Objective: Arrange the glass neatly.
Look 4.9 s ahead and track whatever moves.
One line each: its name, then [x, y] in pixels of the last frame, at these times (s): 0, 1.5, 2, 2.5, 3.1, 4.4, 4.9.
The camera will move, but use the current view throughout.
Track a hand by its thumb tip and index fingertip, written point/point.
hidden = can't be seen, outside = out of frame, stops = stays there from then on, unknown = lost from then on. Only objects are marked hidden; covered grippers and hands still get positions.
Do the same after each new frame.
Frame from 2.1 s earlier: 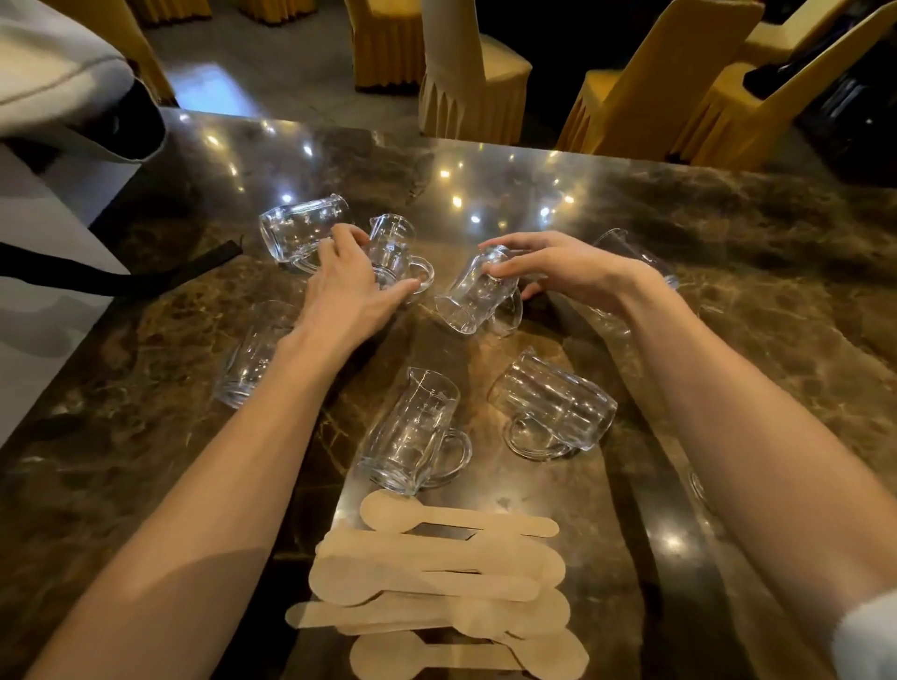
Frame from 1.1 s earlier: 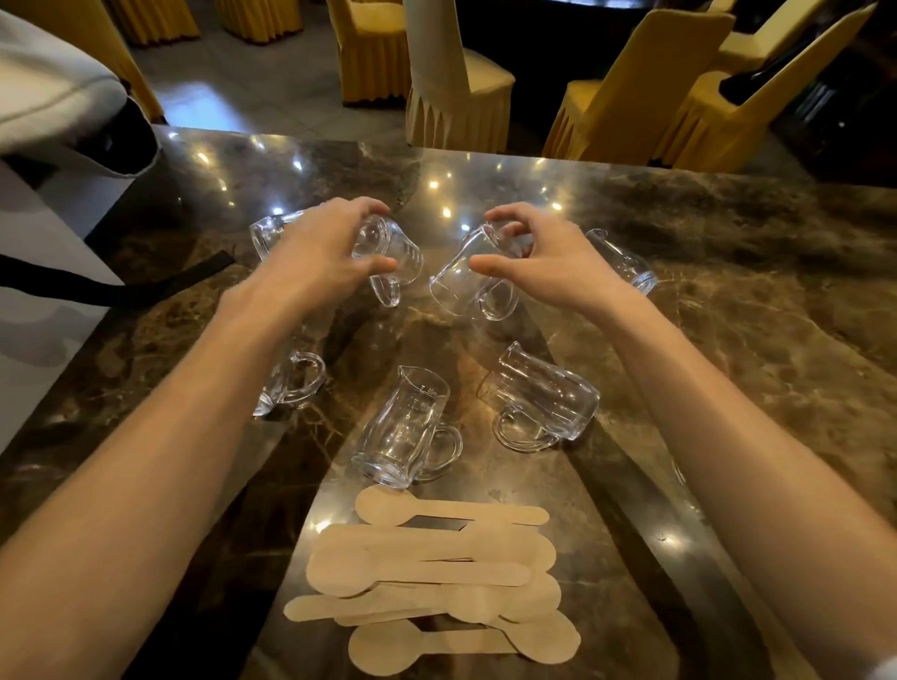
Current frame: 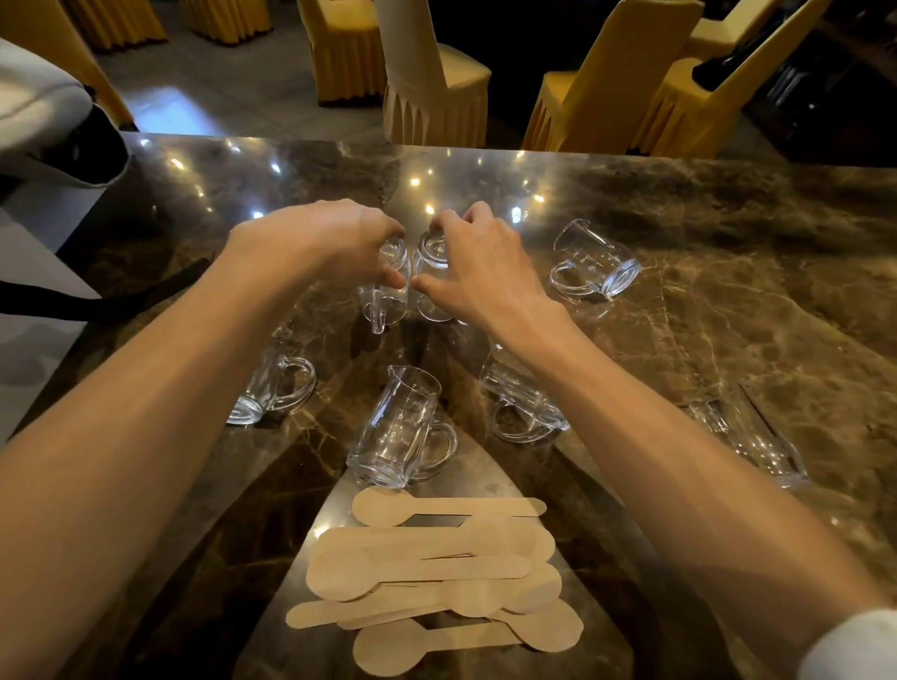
small glass pitcher: [262, 381] [241, 373] [241, 364] [274, 311] [301, 296] [321, 281] [314, 276]
small glass pitcher: [397, 426] [387, 446] [384, 446] [416, 303] [532, 244] [499, 268] [493, 267]
left hand: [408, 277]/[407, 221] [275, 406]/[208, 352] [272, 395]/[210, 338] [301, 316]/[277, 250] [324, 284]/[312, 229] [341, 271]/[331, 218] [258, 235]/[245, 206]
right hand: [414, 273]/[436, 224] [410, 456]/[331, 422] [410, 458]/[337, 411] [432, 344]/[429, 249] [530, 255]/[536, 202] [503, 291]/[502, 233] [516, 298]/[534, 247]

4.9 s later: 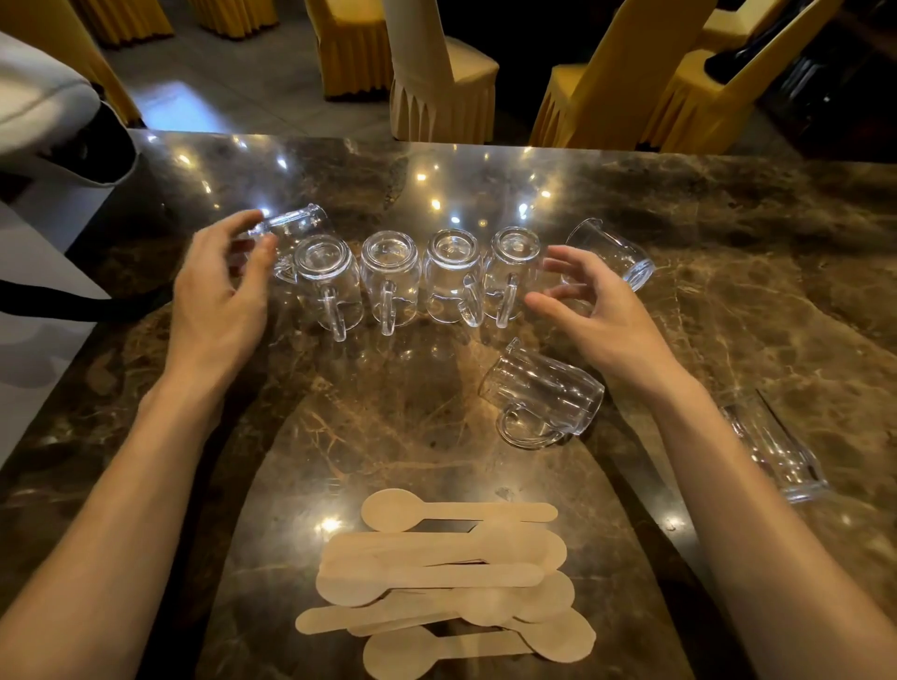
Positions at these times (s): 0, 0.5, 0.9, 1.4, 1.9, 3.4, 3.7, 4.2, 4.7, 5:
small glass pitcher: [292, 233] [283, 237] [284, 236] [274, 236] [206, 238] [366, 345] [369, 338] [368, 336] [370, 337] [364, 326]
small glass pitcher: [542, 388] [542, 388] [542, 391] [542, 387] [533, 378] [431, 321] [431, 320] [429, 320] [434, 321] [429, 311]
left hand: [267, 236]/[253, 206] [273, 258]/[233, 230] [273, 264]/[240, 223] [267, 258]/[230, 213] [203, 243]/[160, 175] [392, 346]/[373, 310] [390, 339]/[371, 305] [388, 342]/[370, 306] [412, 324]/[389, 287] [527, 322]/[521, 270]
right hand: [528, 300]/[546, 248] [555, 369]/[558, 337] [551, 438]/[576, 366] [549, 429]/[574, 357] [535, 402]/[557, 327] [407, 316]/[431, 275] [406, 314]/[430, 273] [403, 320]/[430, 276] [415, 311]/[451, 267] [519, 316]/[554, 277]

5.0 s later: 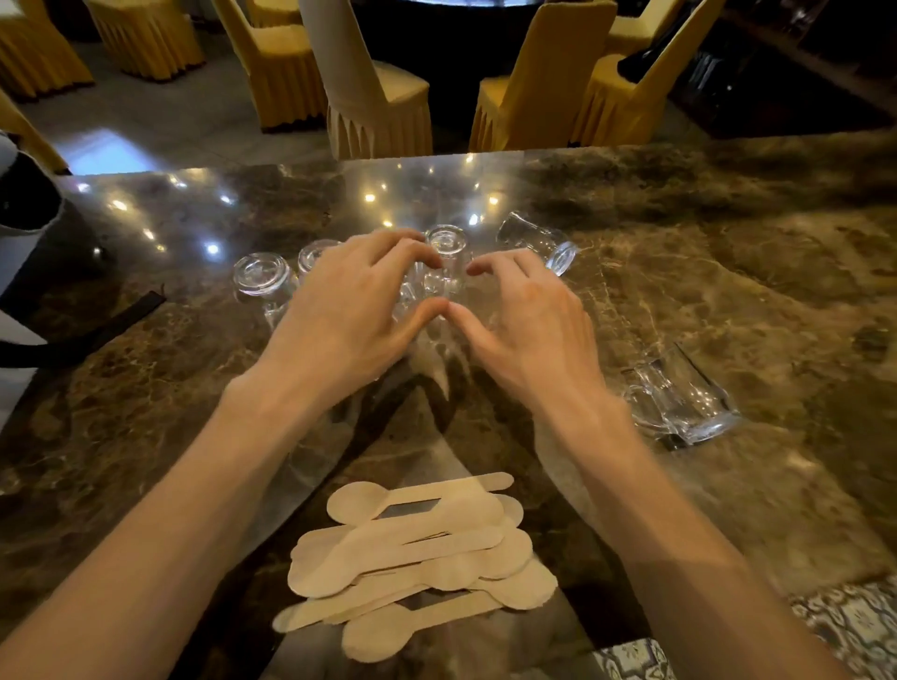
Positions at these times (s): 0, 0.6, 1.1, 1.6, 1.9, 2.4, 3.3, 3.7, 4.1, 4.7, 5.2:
small glass pitcher: [538, 243] [560, 259] [551, 245] [556, 249] [555, 242] [486, 284] [435, 320] [437, 323] [435, 325] stops
small glass pitcher: [687, 394] [674, 383] [690, 397] [682, 379] [661, 345] [596, 301] [487, 302] stops
left hand: [455, 303]/[445, 259] [568, 292]/[600, 240] [554, 267]/[579, 239] [552, 260]/[571, 227] [587, 255]/[566, 210] [536, 297]/[498, 224] [477, 330]/[440, 262] [476, 333]/[445, 272] [471, 327]/[442, 274] [466, 330]/[437, 268] [393, 373]/[383, 319]
right hand: [450, 301]/[478, 263] [645, 382]/[686, 344] [664, 417]/[718, 374] [657, 394]/[719, 350] [636, 358]/[692, 307] [568, 314]/[589, 244] [470, 312]/[476, 242] [469, 311]/[477, 246] [465, 313]/[473, 249] [471, 312]/[474, 247] [459, 304]/[478, 235]

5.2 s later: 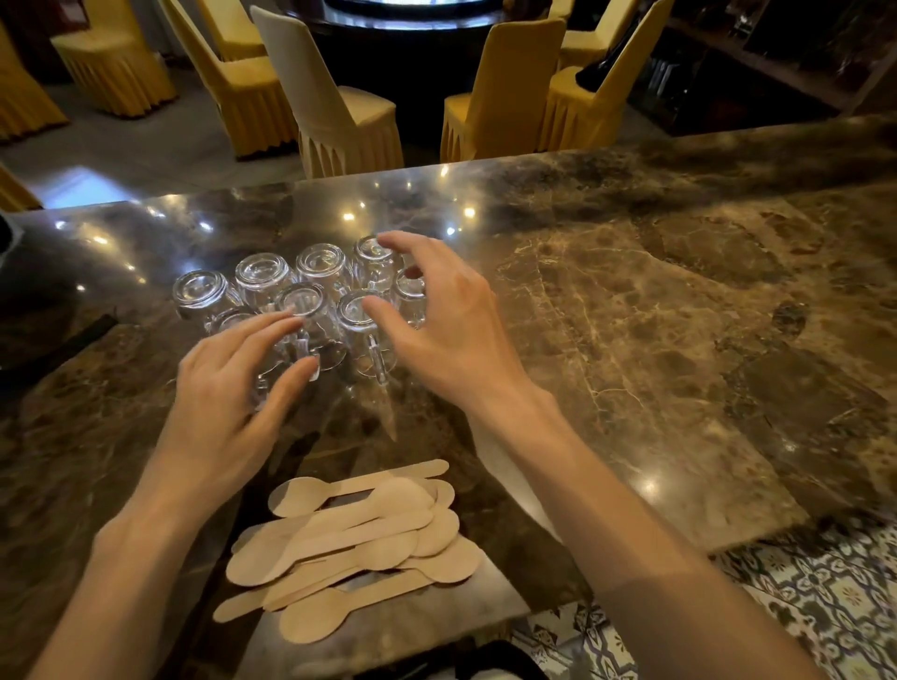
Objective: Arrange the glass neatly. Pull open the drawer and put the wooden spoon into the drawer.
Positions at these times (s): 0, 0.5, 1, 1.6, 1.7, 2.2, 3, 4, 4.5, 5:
white drawer with black handle: hidden [381, 669] [381, 669] [381, 669] [381, 669] [383, 670] outside outside outside outside
left hand: [308, 368]/[302, 320] [242, 503]/[245, 460] [190, 584]/[185, 532] [208, 584]/[192, 533] [208, 584]/[191, 536] [205, 584]/[193, 535] [202, 590]/[192, 539] stops
right hand: [364, 299]/[379, 237] [341, 418]/[357, 348] [389, 655]/[374, 647] outside [439, 675]/[409, 675] [432, 645]/[404, 654] outside outside outside outside

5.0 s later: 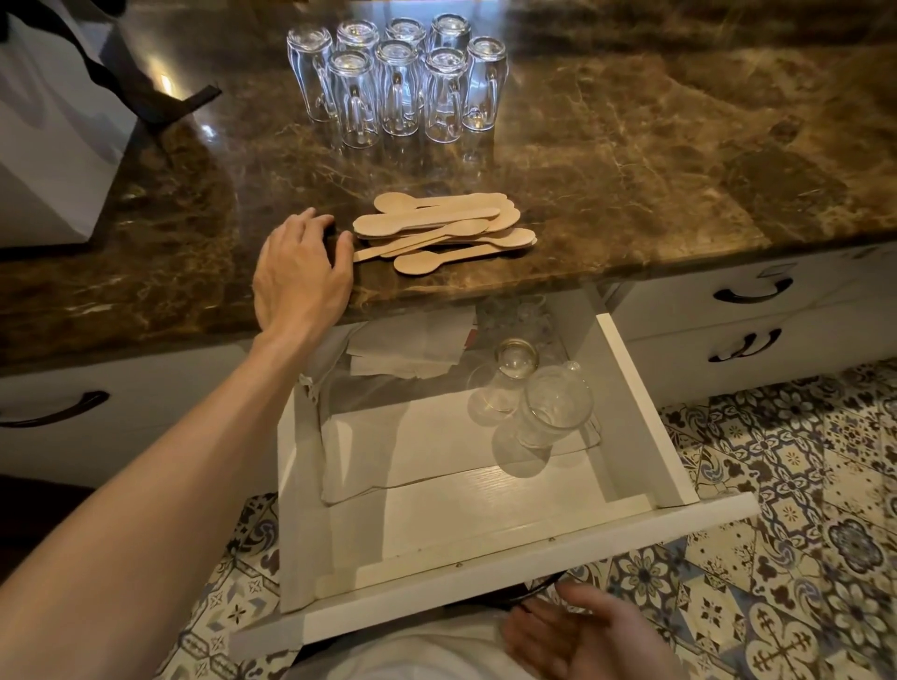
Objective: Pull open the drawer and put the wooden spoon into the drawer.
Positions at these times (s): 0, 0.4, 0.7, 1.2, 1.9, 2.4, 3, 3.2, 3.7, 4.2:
bunch of wooden spoons: [443, 231] [443, 231] [443, 231] [440, 231] [424, 231] [427, 214] [466, 116] [452, 150] [443, 153] [444, 152]
left hand: [347, 230]/[326, 214] [340, 232]/[324, 214] [328, 239]/[320, 212] stops
right hand: [529, 585]/[501, 599] [504, 458]/[470, 394] [451, 275]/[437, 209] [453, 271]/[414, 200] [429, 245]/[420, 208] [437, 219]/[434, 213] [432, 96]/[433, 109] [419, 129]/[427, 146] [392, 113]/[421, 130] [394, 128]/[417, 147]

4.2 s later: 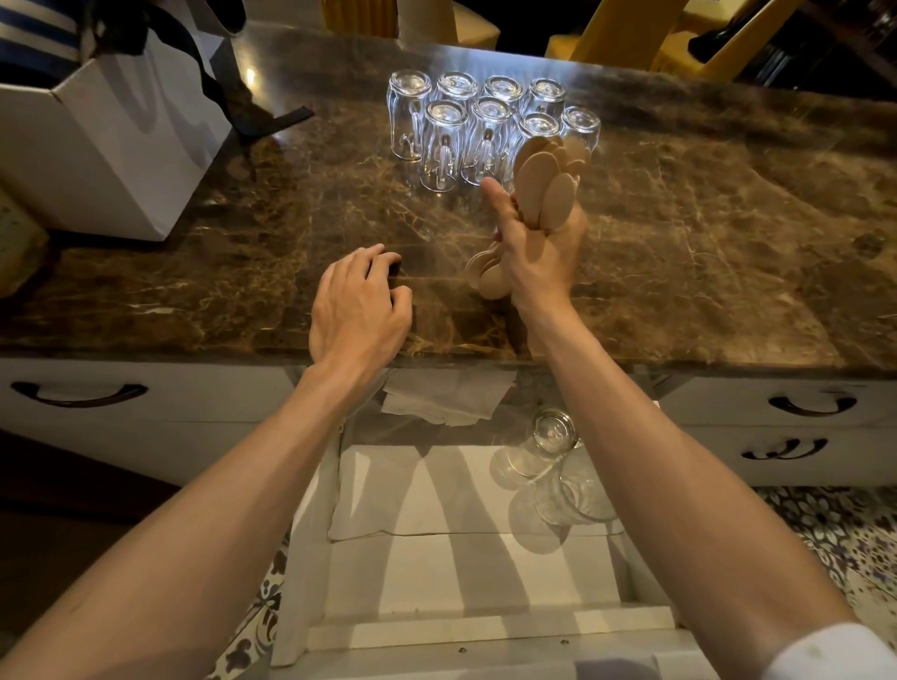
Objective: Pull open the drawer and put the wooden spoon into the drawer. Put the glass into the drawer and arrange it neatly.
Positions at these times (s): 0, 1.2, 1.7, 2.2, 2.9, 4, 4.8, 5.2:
bunch of wooden spoons: [528, 222] [515, 242] [479, 279] [432, 457] [522, 565] [560, 580] [559, 578] [572, 572]
right hand: [485, 191]/[502, 211] [470, 214]/[484, 244] [421, 276]/[459, 280] [393, 507]/[403, 464] [502, 592]/[508, 570] [584, 593]/[564, 577] [540, 560]/[530, 540] [493, 389]/[478, 376]

